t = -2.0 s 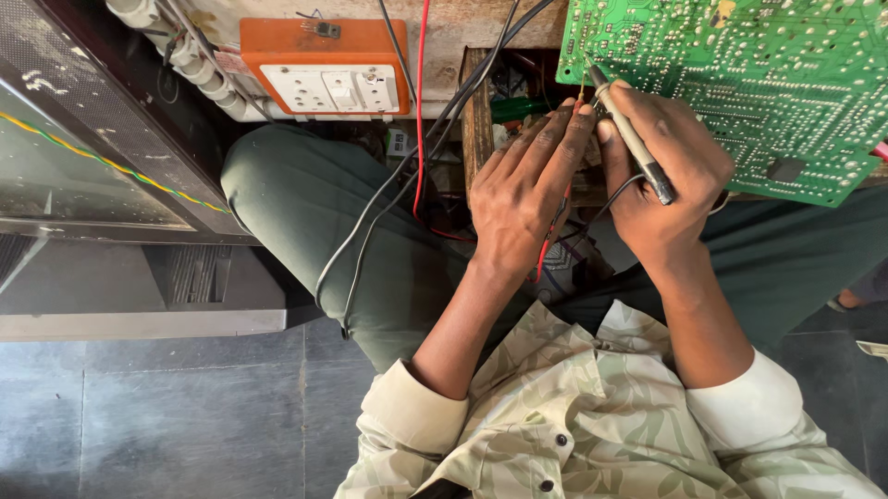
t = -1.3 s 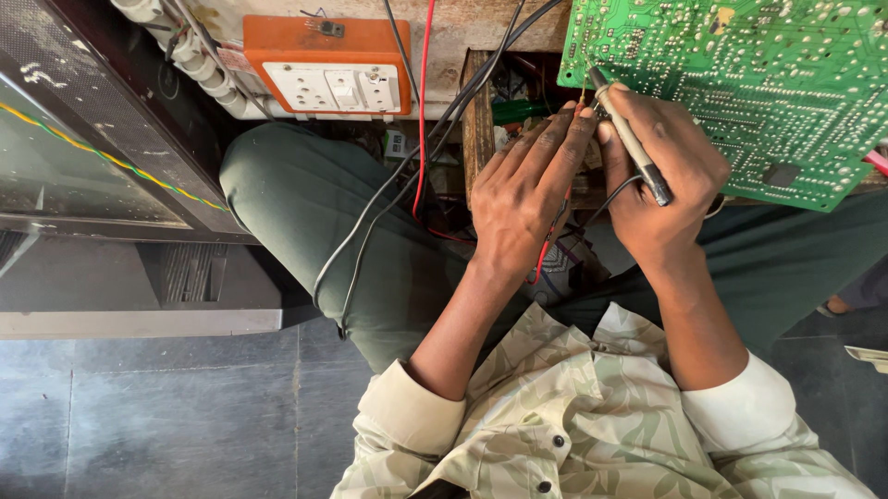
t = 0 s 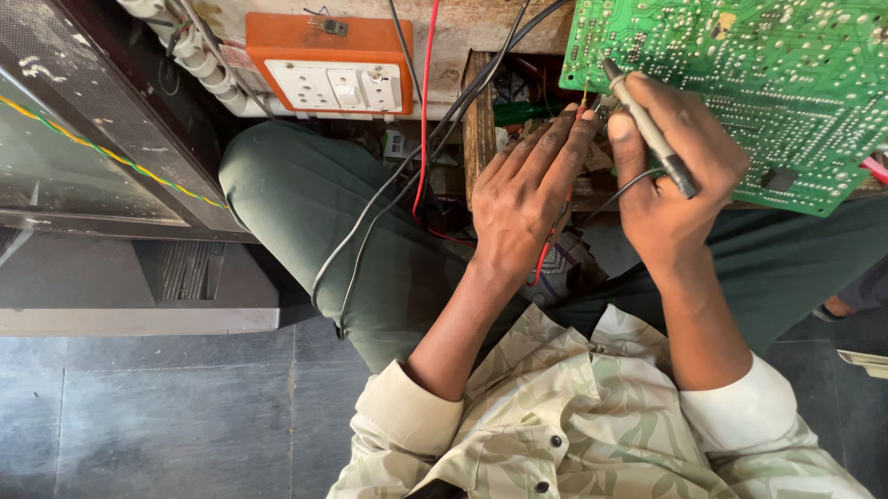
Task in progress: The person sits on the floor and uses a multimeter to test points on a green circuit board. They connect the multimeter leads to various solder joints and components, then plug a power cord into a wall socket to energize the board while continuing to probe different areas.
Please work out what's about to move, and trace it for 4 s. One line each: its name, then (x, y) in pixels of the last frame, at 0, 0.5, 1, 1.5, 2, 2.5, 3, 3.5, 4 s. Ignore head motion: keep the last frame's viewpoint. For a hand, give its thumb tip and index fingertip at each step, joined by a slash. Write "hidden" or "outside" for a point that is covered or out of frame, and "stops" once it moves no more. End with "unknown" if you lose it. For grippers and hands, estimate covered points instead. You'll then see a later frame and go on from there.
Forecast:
grey and black multimeter probe: (649, 129) (642, 118) (648, 118) (642, 116) (667, 114) (649, 113) (649, 118) (652, 118) (644, 116)
right hand: (613, 111)/(632, 74) (619, 102)/(620, 77) (623, 100)/(624, 77) (621, 100)/(620, 76) (643, 100)/(642, 76) (622, 102)/(626, 75) (624, 99)/(628, 78) (630, 101)/(631, 78) (617, 101)/(620, 78)

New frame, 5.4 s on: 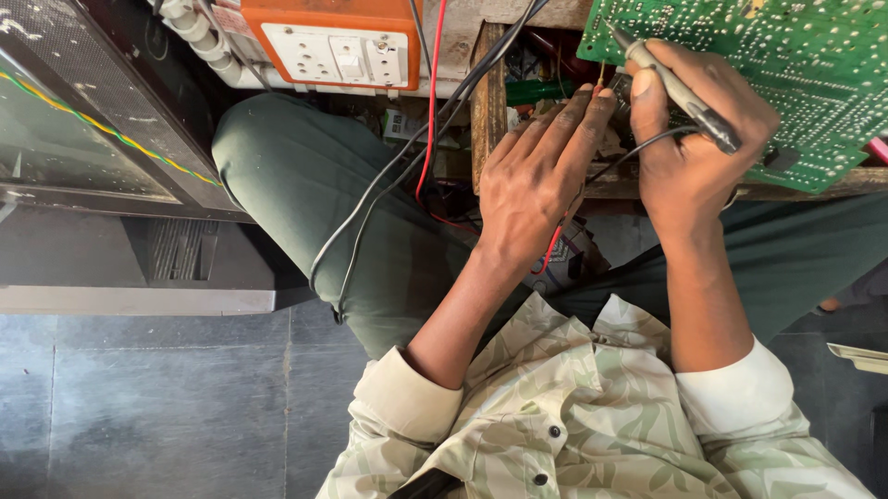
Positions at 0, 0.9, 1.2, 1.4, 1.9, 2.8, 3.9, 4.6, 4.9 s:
red multimeter probe: (588, 121) (589, 121) (589, 121) (589, 121) (589, 121) (573, 122) (526, 123) (527, 107) (521, 110)
red toothbrush: (878, 150) (878, 150) (878, 150) (878, 150) (878, 150) (878, 150) (797, 95) (742, 41) (729, 41)
left hand: (581, 143)/(602, 85) (584, 144)/(603, 84) (583, 144)/(602, 85) (581, 147)/(603, 85) (581, 147)/(602, 87) (564, 158)/(587, 94) (546, 112)/(555, 78) (547, 87)/(563, 73) (537, 93)/(555, 70)
right hand: (642, 73)/(647, 48) (642, 80)/(643, 55) (643, 81)/(644, 56) (640, 81)/(643, 57) (642, 80)/(644, 56) (812, 243)/(808, 236) (847, 125)/(845, 108) (737, 99)/(727, 101) (743, 92)/(733, 101)

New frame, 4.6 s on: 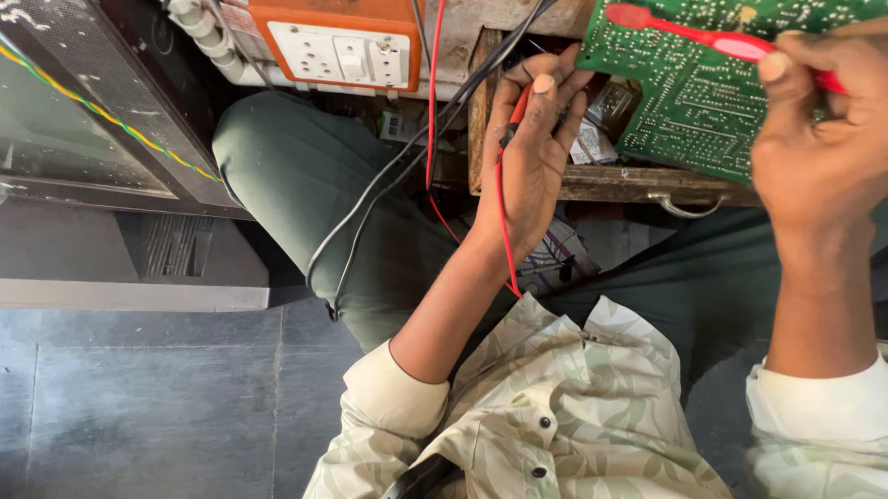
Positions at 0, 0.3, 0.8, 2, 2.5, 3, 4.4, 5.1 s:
green circuit board: (749, 44) (750, 42) (750, 45) (754, 52) (748, 58) (752, 57) (751, 44) (772, 36)
red multimeter probe: (520, 108) (514, 110) (509, 118) (505, 125) (500, 126) (504, 123) (569, 163) (614, 198)
red toothbrush: (724, 44) (712, 44) (708, 47) (756, 45) (765, 70) (713, 163) (860, 253) outside
left hand: (539, 88)/(555, 75) (529, 94)/(547, 72) (524, 95)/(548, 67) (520, 94)/(547, 71) (515, 95)/(541, 70) (523, 94)/(547, 67) (595, 133)/(586, 122) (627, 202)/(645, 182)
right hand: (723, 101)/(713, 102) (728, 93)/(718, 102) (728, 101)/(713, 100) (740, 108)/(737, 105) (750, 123)/(745, 135) (774, 175)/(772, 174) (834, 183)/(841, 169) outside

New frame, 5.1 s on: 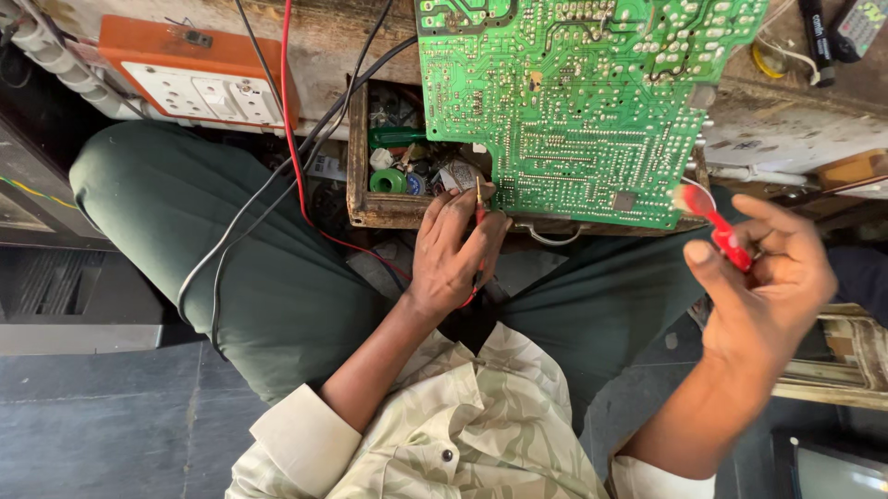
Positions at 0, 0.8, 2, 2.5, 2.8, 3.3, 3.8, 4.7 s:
red toothbrush: (721, 233) (696, 160) (667, 171) (634, 160) (645, 163) (679, 148) (615, 162) (598, 155)
right hand: (692, 247)/(744, 207) (733, 172)/(757, 172) (710, 182)/(735, 187) (682, 187)/(702, 182) (703, 170)/(723, 181) (700, 179)/(717, 186) (668, 177)/(681, 183) (664, 182)/(674, 182)

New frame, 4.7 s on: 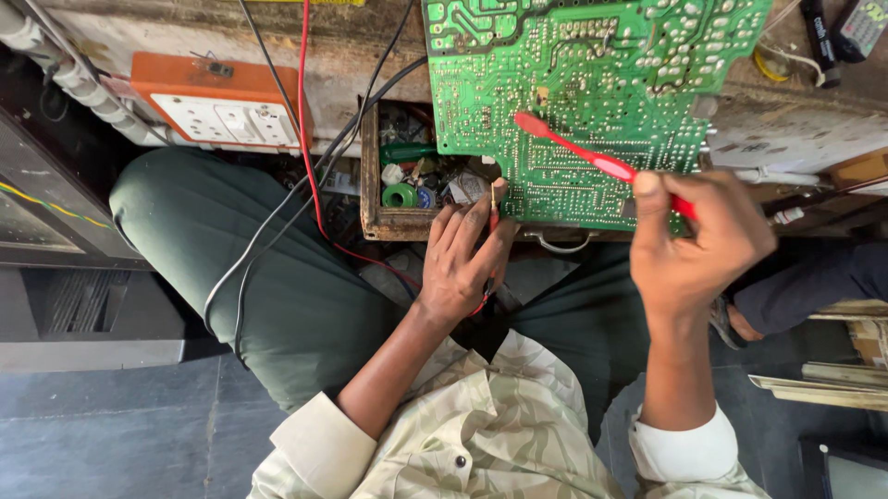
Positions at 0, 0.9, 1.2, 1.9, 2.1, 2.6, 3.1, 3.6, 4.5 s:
red toothbrush: (605, 164) (696, 155) (633, 148) (558, 172) (669, 112) (557, 200) (795, 198) (813, 201) (727, 236)
right hand: (671, 189)/(682, 188) (746, 163)/(765, 177) (677, 161)/(701, 184) (593, 177)/(630, 209) (684, 152)/(698, 175) (608, 203)/(634, 223) (849, 215)/(814, 259) (861, 217)/(828, 275) (708, 218)/(712, 227)

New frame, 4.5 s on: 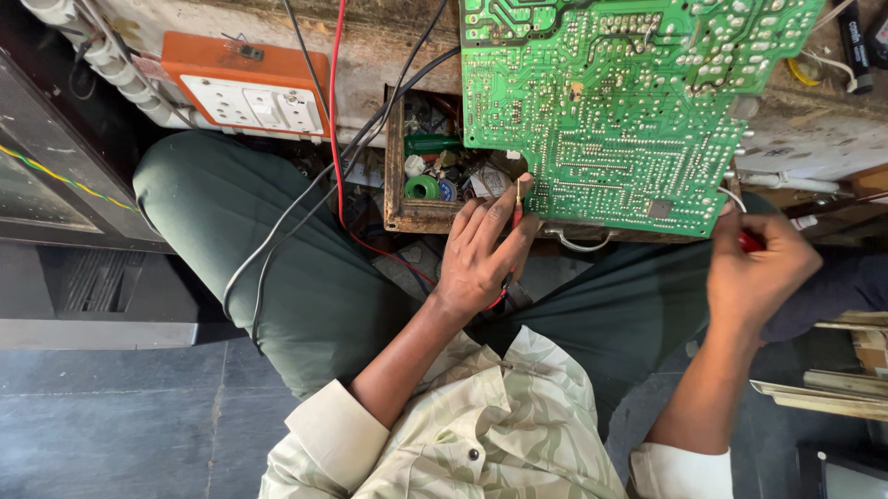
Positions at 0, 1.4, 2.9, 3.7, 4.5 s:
red multimeter probe: (518, 225) (353, 437) hidden (498, 485) (380, 338)
red toothbrush: (746, 240) (708, 225) stops
left hand: (522, 240)/(534, 214) (486, 297)/(474, 259) (578, 413)/(612, 417) (566, 412)/(588, 427) (416, 338)/(416, 315)
right hand: (728, 220)/(731, 230) (760, 247)/(764, 251) (722, 257)/(725, 260) (708, 248)/(713, 249) (442, 320)/(438, 306)

